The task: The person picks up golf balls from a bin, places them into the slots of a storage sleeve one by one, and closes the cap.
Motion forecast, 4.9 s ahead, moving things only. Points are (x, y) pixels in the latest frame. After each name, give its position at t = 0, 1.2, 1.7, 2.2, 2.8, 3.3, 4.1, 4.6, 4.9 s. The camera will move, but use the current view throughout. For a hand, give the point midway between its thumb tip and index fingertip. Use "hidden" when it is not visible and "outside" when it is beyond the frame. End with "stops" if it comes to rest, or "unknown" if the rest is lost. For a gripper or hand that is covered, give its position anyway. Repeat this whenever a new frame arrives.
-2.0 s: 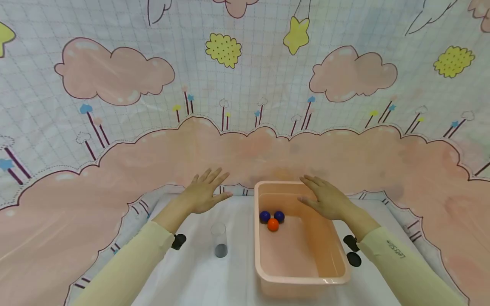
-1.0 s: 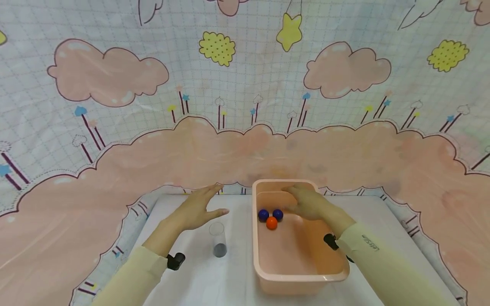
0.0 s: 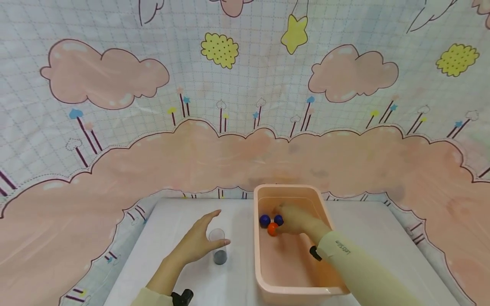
clear plastic storage sleeve: (219, 247) (220, 246) (220, 246) (220, 247) (221, 243) (227, 238) (236, 238) (238, 237) (241, 234)
orange golf ball: (273, 229) (273, 229) (272, 230) (272, 230) (274, 228) (278, 222) (280, 220) (275, 220) (269, 219)
left hand: (220, 225) (221, 250) (220, 250) (220, 249) (221, 245) (225, 241) (234, 240) (235, 241) (237, 237)

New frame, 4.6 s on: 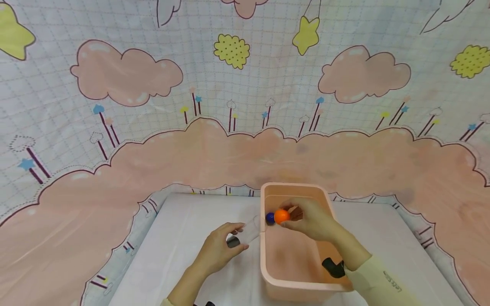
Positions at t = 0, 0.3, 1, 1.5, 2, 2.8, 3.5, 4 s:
orange golf ball: (281, 217) (274, 216) (266, 219) (266, 219) (258, 225) (238, 237) stops
right hand: (274, 218) (267, 218) (259, 220) (259, 220) (259, 220) (258, 221) (264, 215) (270, 210)

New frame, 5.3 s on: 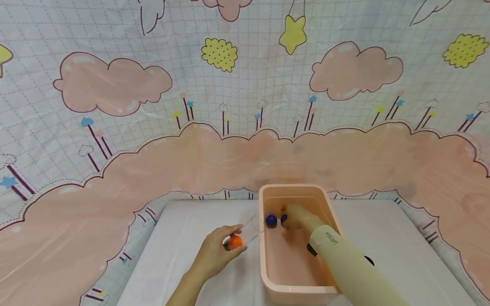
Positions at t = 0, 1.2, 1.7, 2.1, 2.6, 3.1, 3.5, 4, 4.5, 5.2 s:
blue golf ball: (285, 220) (284, 224) (284, 227) (282, 224) (283, 220) (282, 217) (276, 219) (267, 225) (262, 228) (262, 228)
right hand: (278, 219) (281, 227) (279, 229) (275, 226) (276, 220) (274, 217) (268, 220) (258, 226) (254, 228) (254, 229)

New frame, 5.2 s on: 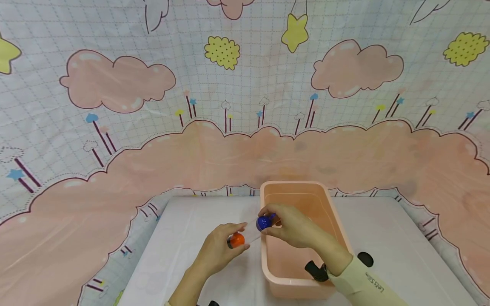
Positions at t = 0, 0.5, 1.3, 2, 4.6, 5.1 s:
blue golf ball: (264, 224) (247, 235) stops
right hand: (255, 224) (256, 225) (257, 222) (266, 213) unknown

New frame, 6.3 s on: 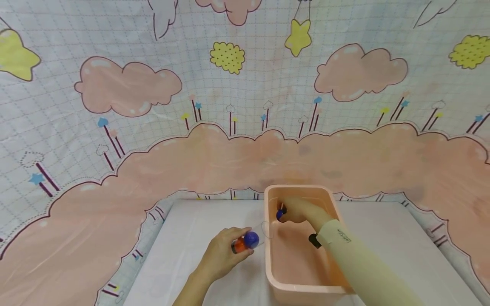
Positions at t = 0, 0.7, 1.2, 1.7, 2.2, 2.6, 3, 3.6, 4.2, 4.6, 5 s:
blue golf ball: (280, 214) (284, 213) (284, 218) (275, 225) (270, 227) (270, 227) (263, 231) (263, 232) (262, 232) (261, 232) (257, 230)
right hand: (274, 216) (275, 215) (275, 219) (268, 226) (263, 228) (262, 228) (262, 228) (262, 230) (264, 231) (275, 228) (300, 224)

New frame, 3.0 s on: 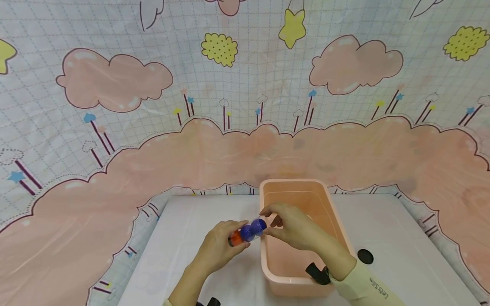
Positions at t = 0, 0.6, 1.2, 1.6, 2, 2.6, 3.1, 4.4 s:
clear plastic storage sleeve: (248, 232) (249, 232) (250, 232) (249, 232) (246, 230) (236, 229) (232, 232) (231, 235)
orange golf ball: (237, 238) (238, 238) (239, 240) (238, 240) (237, 241) (230, 241) (228, 245) (228, 248)
blue golf ball: (247, 232) (248, 233) (247, 233) (247, 234) (245, 233) (235, 231) (231, 234) (231, 237)
blue golf ball: (259, 226) (258, 227) (258, 228) (257, 227) (253, 226) (238, 222) (233, 225) (233, 228)
left hand: (244, 233) (244, 234) (246, 235) (246, 235) (243, 234) (235, 232) (231, 235) (231, 239)
right hand: (257, 224) (257, 226) (259, 226) (270, 224) (296, 220) (336, 219) (353, 231) (355, 253)

